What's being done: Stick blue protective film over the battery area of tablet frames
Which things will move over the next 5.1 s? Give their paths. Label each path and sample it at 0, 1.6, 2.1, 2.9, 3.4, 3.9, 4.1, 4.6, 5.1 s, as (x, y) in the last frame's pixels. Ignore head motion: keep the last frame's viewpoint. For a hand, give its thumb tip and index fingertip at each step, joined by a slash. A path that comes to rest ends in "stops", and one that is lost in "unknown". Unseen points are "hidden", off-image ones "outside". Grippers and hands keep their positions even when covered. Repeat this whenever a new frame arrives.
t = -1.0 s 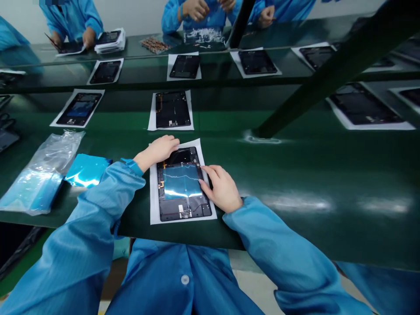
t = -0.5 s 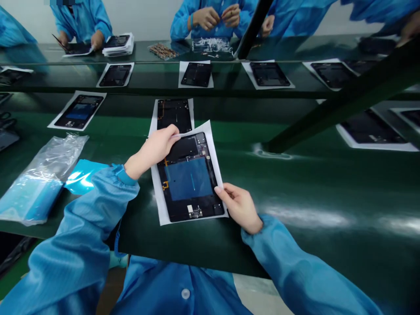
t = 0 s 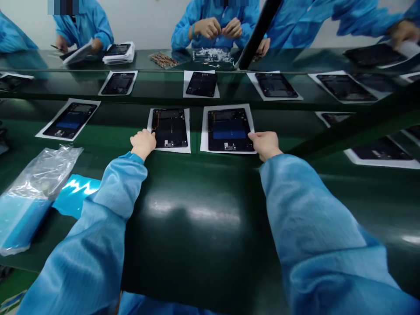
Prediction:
tablet frame on white sheet: (230, 129) (200, 163) stops
tablet frame on white sheet: (170, 128) (189, 215) stops
blue protective film: hidden (89, 188) (87, 190) (138, 235) (119, 214) (99, 192) (113, 227) (156, 248) (174, 243)
pale blue film backing: hidden hidden hidden hidden (77, 310) (102, 290) hidden hidden hidden
left hand: (154, 134)/(146, 135) (109, 200)/(93, 196) (97, 196)/(86, 198) (133, 271)/(128, 278) unknown
right hand: (247, 131)/(246, 138) (222, 229)/(223, 218) (209, 270)/(205, 261) (131, 279)/(131, 261) outside outside/(81, 313) outside/(112, 314) (171, 267)/(159, 261) (194, 240)/(191, 237)

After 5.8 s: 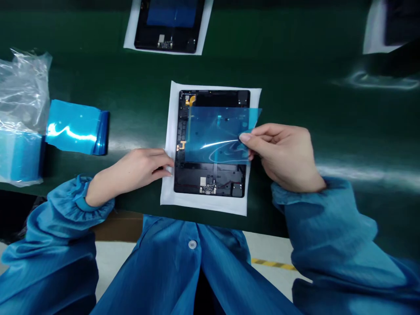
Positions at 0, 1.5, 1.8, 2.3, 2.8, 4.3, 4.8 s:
blue protective film: (220, 135) (225, 143) (225, 142) (225, 143) (223, 143) (218, 143) (216, 141)
left hand: (170, 170)/(171, 168) (182, 157)/(181, 163) (182, 157)/(181, 163) (182, 157)/(181, 163) (183, 156)/(181, 161) stops
right hand: (235, 136)/(244, 139) (239, 143)/(245, 143) (239, 143)/(245, 144) (240, 144)/(245, 144) (239, 144)/(244, 145) (236, 144)/(240, 136) (236, 145)/(244, 122)

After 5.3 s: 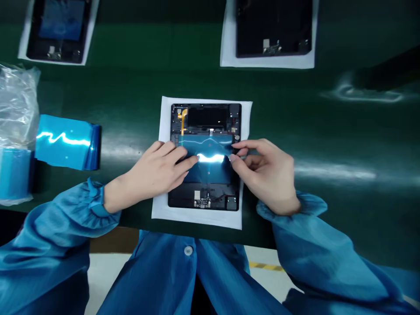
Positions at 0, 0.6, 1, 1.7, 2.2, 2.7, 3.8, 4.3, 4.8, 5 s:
tablet frame on white sheet: (205, 157) (205, 157) (205, 157) (205, 157) (205, 157) (205, 157) (197, 145) (224, 84) (257, 9) (257, 9)
tablet frame on white sheet: (274, 26) (274, 26) (274, 26) (274, 26) (274, 26) (274, 26) (274, 26) (163, 10) (159, 6) (143, 20)
blue protective film: (205, 158) (197, 161) (197, 161) (197, 161) (197, 161) (197, 161) (201, 151) (226, 89) outside outside
left hand: (185, 169)/(195, 158) (176, 158)/(175, 124) (175, 179)/(169, 127) (175, 178)/(169, 127) (174, 177)/(168, 126) (173, 168)/(167, 122) (180, 52)/(174, 53) (133, 51)/(128, 55) (127, 30)/(119, 32) (101, 49)/(110, 57)
right hand: (230, 155)/(231, 148) (199, 176)/(191, 164) (180, 170)/(178, 150) (189, 184)/(190, 161) (213, 183)/(211, 168) (222, 186)/(221, 184) (234, 149)/(225, 151) unknown

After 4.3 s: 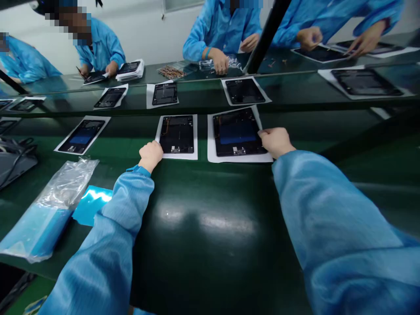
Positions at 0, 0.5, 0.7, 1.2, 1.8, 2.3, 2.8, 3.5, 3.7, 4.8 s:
tablet frame on white sheet: (214, 170) (223, 139) stops
tablet frame on white sheet: (177, 134) (175, 132) (167, 140) (200, 223) (211, 221) stops
blue protective film: (212, 179) (221, 146) stops
blue protective film: hidden hidden hidden hidden (99, 210) (149, 267) (109, 198) (156, 246) (152, 264) (208, 222)
pale blue film backing: hidden hidden hidden hidden hidden (154, 270) outside hidden hidden hidden
left hand: (158, 146)/(155, 147) (157, 139)/(153, 139) (143, 149)/(146, 152) (127, 212)/(119, 208) (106, 210)/(102, 217) (145, 274)/(137, 287) (97, 205)/(87, 209) (146, 270)/(140, 278) (154, 277)/(151, 283) (175, 211)/(176, 199)

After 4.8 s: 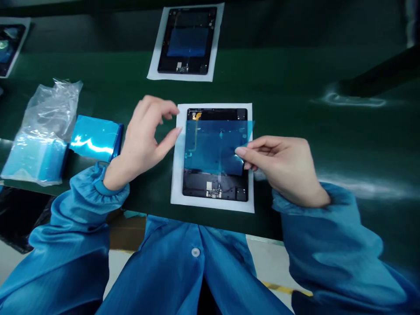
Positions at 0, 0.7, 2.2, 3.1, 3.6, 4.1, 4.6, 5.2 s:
blue protective film: (217, 147) (227, 153) (226, 154) (222, 154) (218, 152) (219, 153) (215, 154) (215, 154)
left hand: (181, 130)/(182, 118) (189, 176)/(186, 175) (189, 175)/(186, 172) (188, 176)/(186, 172) (193, 166)/(195, 158) (216, 160)/(237, 161) (190, 177)/(192, 124) (190, 179)/(193, 125)
right hand: (231, 151)/(240, 154) (237, 152)/(244, 155) (237, 154)/(244, 156) (234, 153)/(242, 159) (238, 145)/(239, 149) (245, 139)/(246, 148) (202, 178)/(196, 162) (206, 165)/(208, 147)

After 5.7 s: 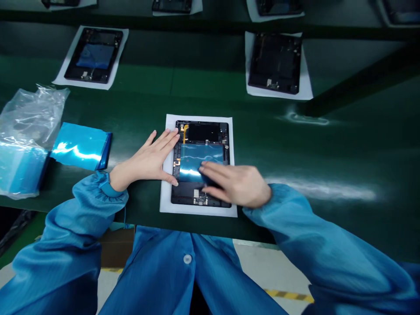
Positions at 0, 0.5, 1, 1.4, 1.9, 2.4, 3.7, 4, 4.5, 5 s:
tablet frame on white sheet: (201, 164) (201, 164) (200, 163) (200, 166) (182, 105) (164, 51) (136, 50) stops
tablet frame on white sheet: (276, 63) (276, 63) (276, 63) (276, 63) (276, 63) (276, 63) (217, 62) (216, 139) (217, 169) (227, 168)
blue protective film: (201, 163) (201, 163) (201, 162) (200, 164) (182, 105) (165, 51) (137, 51) stops
blue protective film: hidden hidden hidden hidden hidden hidden hidden hidden (81, 142) (152, 173)
left hand: (178, 185)/(180, 133) (179, 182)/(180, 132) (193, 128)/(190, 114) (192, 120)/(189, 120) (159, 50)/(153, 47) (178, 139)/(177, 129) (175, 134)/(175, 126) (136, 130)/(134, 122) (100, 144)/(91, 148) (161, 193)/(153, 200)
right hand: (203, 182)/(200, 165) (217, 170)/(213, 158) (231, 164)/(222, 161) (225, 168)/(222, 154) (209, 133)/(206, 138) (189, 73)/(190, 80) (237, 67)/(236, 74) (240, 154)/(239, 162) (246, 188)/(244, 181) (151, 202)/(152, 180)

